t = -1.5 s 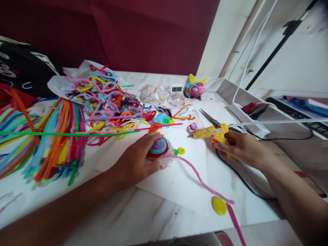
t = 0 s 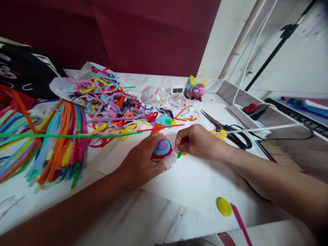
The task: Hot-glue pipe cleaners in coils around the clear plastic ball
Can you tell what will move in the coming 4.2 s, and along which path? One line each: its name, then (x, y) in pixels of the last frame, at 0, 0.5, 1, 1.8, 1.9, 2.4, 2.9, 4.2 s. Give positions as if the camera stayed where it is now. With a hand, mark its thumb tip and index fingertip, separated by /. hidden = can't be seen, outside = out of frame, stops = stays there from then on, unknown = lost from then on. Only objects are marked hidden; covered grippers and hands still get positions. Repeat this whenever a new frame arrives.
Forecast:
clear plastic ball with pipe cleaner coils: (163, 152) (164, 151) (162, 162) (165, 162) (165, 161) (164, 161) (158, 151) (155, 153)
long pink pipe cleaner: (175, 150) (174, 147) (175, 161) (176, 162) (177, 161) (196, 166) (198, 159) (198, 159)
small green coiled disc: (179, 156) (179, 156) (179, 156) (179, 156) (179, 156) (179, 156) (176, 167) (185, 170)
left hand: (162, 160)/(166, 139) (163, 160)/(169, 143) (163, 178)/(170, 145) (173, 167)/(172, 156) (173, 167)/(173, 156) (168, 166)/(171, 152) (161, 153)/(161, 139) (158, 157)/(161, 144)
right hand: (180, 149)/(178, 151) (179, 144)/(176, 147) (182, 161)/(179, 165) (181, 163)/(179, 165) (181, 162)/(179, 165) (189, 171)/(186, 171) (175, 206)/(168, 185) (186, 178)/(183, 182)

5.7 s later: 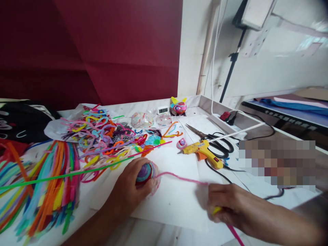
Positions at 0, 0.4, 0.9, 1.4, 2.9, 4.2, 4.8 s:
clear plastic ball with pipe cleaner coils: (147, 175) (146, 176) (149, 175) (157, 177) (160, 179) (162, 178) (159, 176)
long pink pipe cleaner: (182, 178) (182, 178) (182, 178) (183, 184) (179, 187) (179, 187) (189, 216)
large yellow coiled disc: (217, 210) (181, 144) (145, 147) stops
left hand: (151, 178)/(152, 165) (150, 179)/(152, 168) (154, 177)/(153, 166) (161, 185)/(162, 163) (166, 188)/(165, 171) (165, 188)/(165, 172) (161, 187)/(164, 167)
right hand: (214, 213)/(217, 225) (176, 145)/(179, 146) (176, 150)/(176, 150) (184, 190)/(174, 181) (175, 188)/(174, 191) (177, 188)/(176, 186) (211, 160)/(211, 161)

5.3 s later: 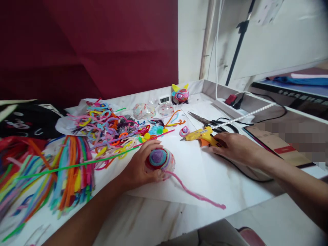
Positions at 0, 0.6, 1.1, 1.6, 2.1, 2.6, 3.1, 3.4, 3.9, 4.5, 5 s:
yellow hot glue gun: (204, 136) (196, 128) (209, 136) (211, 161) (215, 172) (212, 174) (212, 177) (212, 176) (212, 178) (209, 180) (211, 175)
right hand: (208, 146)/(213, 145) (208, 143)/(209, 141) (198, 152)/(203, 143) (201, 174)/(195, 163) (202, 177)/(193, 167) (197, 177)/(191, 170) (197, 175)/(193, 170) (198, 175)/(194, 170) (197, 174)/(193, 170) (197, 178)/(195, 174) (199, 169)/(197, 167)

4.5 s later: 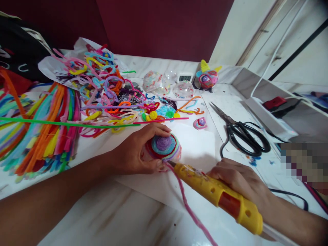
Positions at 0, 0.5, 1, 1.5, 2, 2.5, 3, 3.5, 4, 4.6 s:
yellow hot glue gun: (218, 194) (224, 188) (224, 186) (223, 189) (224, 185) (225, 181) (223, 188) (223, 177) (230, 167) (222, 148)
right hand: (212, 194)/(210, 187) (222, 186)/(216, 179) (221, 182)/(218, 176) (220, 188)/(216, 182) unknown

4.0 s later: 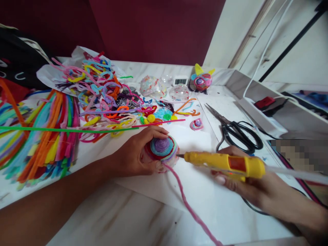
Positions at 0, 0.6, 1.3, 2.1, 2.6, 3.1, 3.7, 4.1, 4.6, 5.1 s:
clear plastic ball with pipe cleaner coils: (162, 149) (161, 151) (161, 151) (162, 151) (161, 152) (161, 151) (155, 154) (155, 153) stops
yellow hot glue gun: (225, 165) (218, 147) (224, 146) stops
long pink pipe cleaner: (187, 204) (187, 204) (178, 157) (176, 150) (176, 141) hidden hidden hidden (169, 154) (168, 154)
left hand: (161, 166)/(168, 141) (160, 163)/(167, 141) (160, 163)/(167, 142) (161, 163)/(169, 142) (162, 166)/(165, 138) (168, 169)/(166, 141) (164, 166)/(164, 144) (165, 166)/(167, 146) (168, 162)/(167, 143) (166, 162)/(165, 140)
right hand: (217, 177)/(214, 169) (228, 157)/(228, 150) (190, 159)/(183, 161) (185, 148)/(180, 151) (183, 142)/(168, 139) (178, 146)/(164, 138) (171, 157)/(164, 148) (174, 155)/(166, 151) (176, 157)/(172, 160) (175, 153)/(173, 157)

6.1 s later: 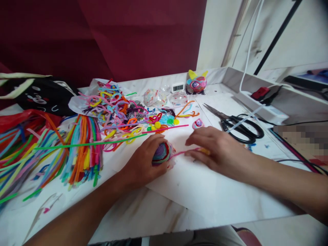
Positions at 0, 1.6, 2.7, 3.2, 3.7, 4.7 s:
yellow hot glue gun: (206, 150) hidden (223, 158) (222, 160) (221, 163) (221, 155)
long pink pipe cleaner: (187, 152) (216, 171) stops
left hand: (170, 163)/(169, 143) (170, 168)/(163, 135) (168, 168)/(165, 135) (167, 168)/(166, 135) (169, 170)/(168, 135) (165, 169)/(168, 137)

